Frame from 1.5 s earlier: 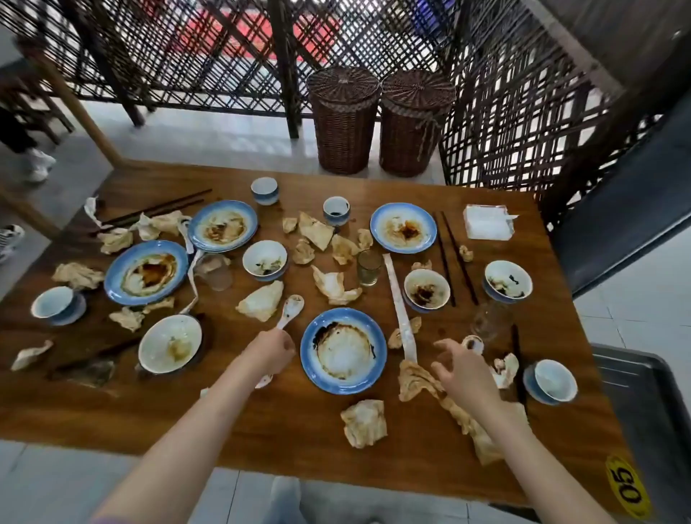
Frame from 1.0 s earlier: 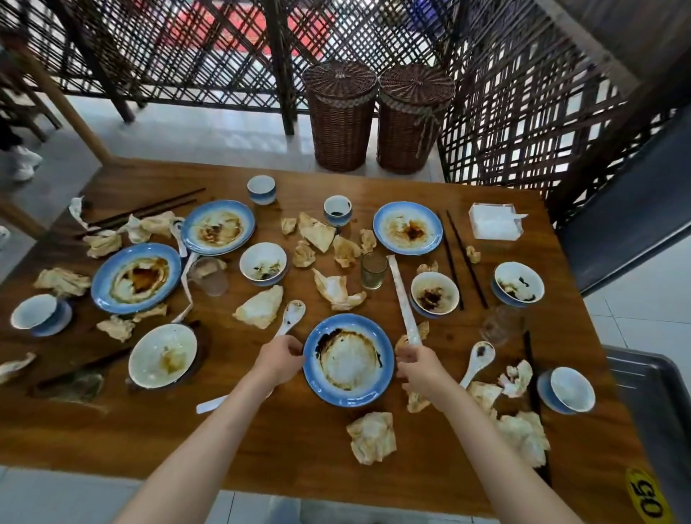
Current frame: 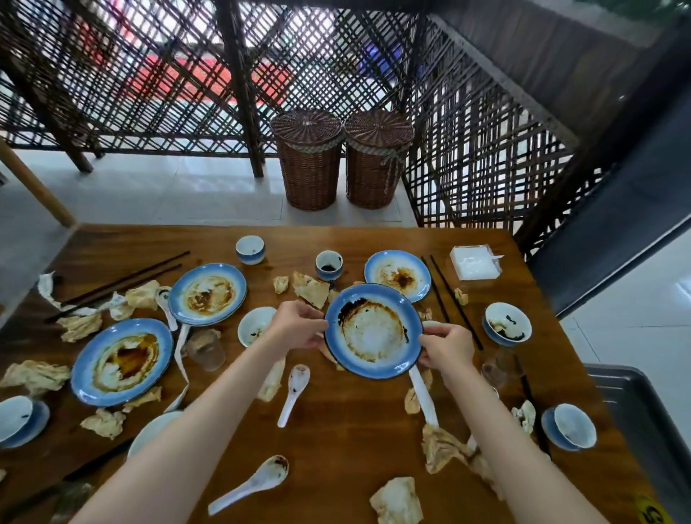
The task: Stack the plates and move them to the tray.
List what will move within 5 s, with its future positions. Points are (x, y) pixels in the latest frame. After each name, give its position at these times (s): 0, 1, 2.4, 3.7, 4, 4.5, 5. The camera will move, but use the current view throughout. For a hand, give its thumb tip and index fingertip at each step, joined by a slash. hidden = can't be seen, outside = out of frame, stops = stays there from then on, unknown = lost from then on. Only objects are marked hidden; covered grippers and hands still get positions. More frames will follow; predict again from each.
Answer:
blue-rimmed plate with dark sauce ring: (374, 331) (398, 275) (382, 257) (212, 289) (215, 291) (216, 293) (173, 284)
left hand: (328, 321)/(323, 320) (366, 269)/(362, 264) (344, 255)/(339, 248) (173, 285)/(177, 285) (175, 286)/(179, 281) (173, 290)/(177, 280) (128, 290)/(128, 282)
right hand: (417, 336)/(420, 330) (427, 281)/(433, 275) (413, 257)/(419, 252) (249, 295)/(259, 291) (250, 296)/(257, 292) (245, 297)/(259, 289) (212, 287)/(214, 281)

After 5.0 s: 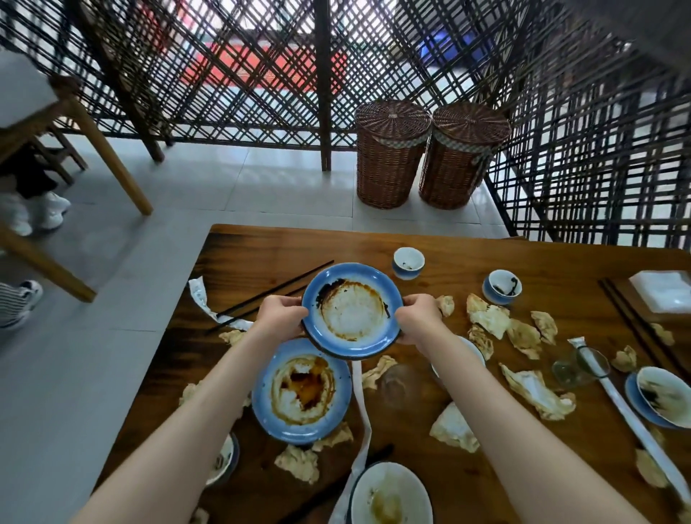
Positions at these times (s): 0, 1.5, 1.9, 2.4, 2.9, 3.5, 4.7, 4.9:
blue-rimmed plate with dark sauce ring: (352, 310) (301, 386) (301, 387) (300, 389) (306, 352) (483, 391) outside outside
left hand: (305, 315)/(311, 308) (251, 388)/(251, 365) (252, 386)/(250, 364) (252, 381)/(253, 370) (253, 335)/(258, 335) (407, 350)/(403, 346) outside outside
right hand: (393, 315)/(392, 307) (346, 389)/(358, 376) (343, 388)/(358, 371) (344, 392)/(354, 372) (362, 354)/(370, 339) (566, 409)/(581, 397) outside outside

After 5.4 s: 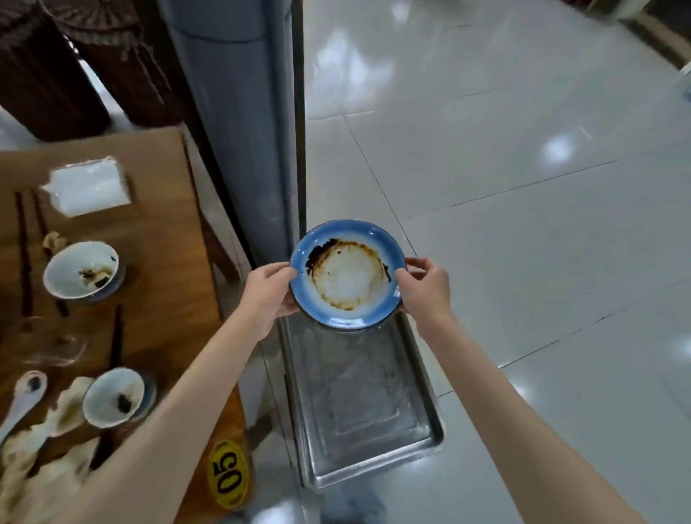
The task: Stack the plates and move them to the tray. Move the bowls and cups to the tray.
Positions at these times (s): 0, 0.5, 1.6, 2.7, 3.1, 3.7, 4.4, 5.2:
blue-rimmed plate with dark sauce ring: (348, 274) (346, 287) (317, 307) stops
left hand: (292, 267)/(298, 262) (305, 291)/(309, 287) (285, 312)/(290, 306) (289, 316)/(290, 307) (300, 301)/(289, 279) (173, 395)/(126, 331) outside outside
right hand: (392, 271)/(400, 261) (376, 279)/(380, 271) (345, 301)/(343, 290) (343, 303)/(346, 290) (333, 294)/(339, 264) (264, 364)/(269, 285) (102, 448)/(116, 354) (120, 439)/(104, 356)

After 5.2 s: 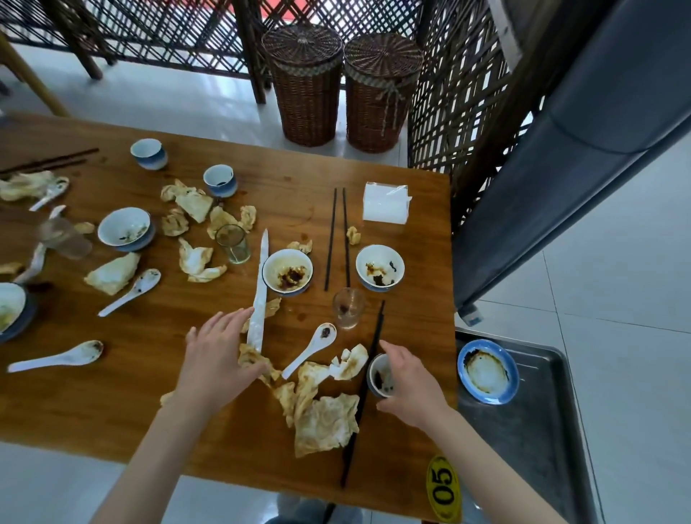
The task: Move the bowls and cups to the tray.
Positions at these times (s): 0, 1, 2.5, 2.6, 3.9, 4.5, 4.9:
small blue and white cup: (382, 375) (396, 268) (379, 254) (373, 242) (184, 251) (193, 255) (200, 263)
blue and white bowl with dark scraps: (379, 268) (379, 268) (369, 256) (363, 245) (171, 253) (180, 257) (187, 264)
blue and white bowl with brown sauce: (287, 272) (287, 272) (291, 270) (284, 266) (115, 219) (129, 223) (133, 222)
left hand: (272, 353)/(251, 298) (307, 299)/(294, 236) (305, 296)/(287, 239) (298, 295)/(279, 233) (125, 243)/(119, 193) (140, 252)/(131, 196) (147, 249)/(132, 198)
right hand: (373, 403)/(381, 334) (373, 281)/(402, 242) (361, 275)/(379, 230) (356, 267)/(373, 219) (148, 278)/(188, 221) (157, 279)/(196, 223) (162, 286)/(207, 231)

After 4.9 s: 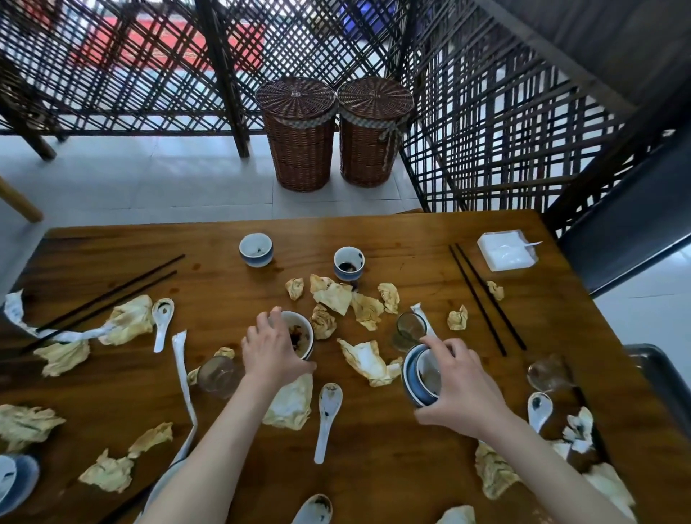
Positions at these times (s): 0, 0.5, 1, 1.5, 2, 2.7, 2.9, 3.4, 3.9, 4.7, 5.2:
small blue and white cup: (429, 372) (436, 375) (462, 372) (645, 425) outside outside outside outside (652, 376) (647, 370) (667, 371)
blue and white bowl with dark scraps: (416, 377) (423, 379) (448, 375) (633, 428) outside outside outside outside (649, 379) (642, 374) (662, 376)
blue and white bowl with brown sauce: (293, 336) (293, 335) (301, 328) (483, 352) outside outside outside outside (669, 429) (655, 423) (679, 418)
left hand: (316, 363)/(276, 308) (310, 367)/(290, 308) (318, 360)/(297, 301) (497, 402)/(483, 317) outside outside outside outside (689, 449)/(669, 402) (677, 444)/(654, 397) outside/(682, 397)
right hand: (413, 413)/(419, 333) (418, 413)/(426, 336) (442, 412)/(456, 335) (624, 473)/(643, 381) outside outside outside outside (662, 401)/(644, 357) (652, 396)/(639, 346) outside

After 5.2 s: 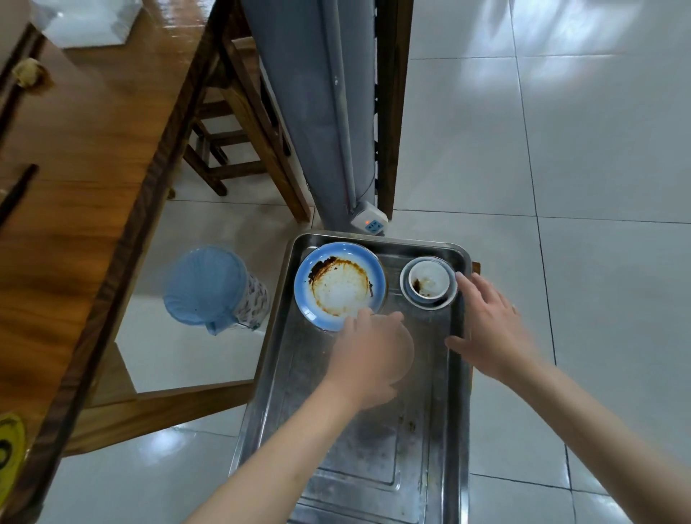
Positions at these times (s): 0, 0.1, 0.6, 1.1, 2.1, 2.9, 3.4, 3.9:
blue and white bowl with brown sauce: (389, 346) (400, 341) (414, 339) (415, 336) (407, 336) stops
left hand: (393, 384)/(397, 315) (399, 380)/(409, 314) (411, 371)/(425, 311) (416, 370)/(420, 299) (374, 421)/(308, 280) unknown
right hand: (444, 336)/(458, 267) (455, 350)/(469, 275) (485, 392)/(512, 306) (477, 402)/(502, 315) (441, 446)/(485, 303) unknown

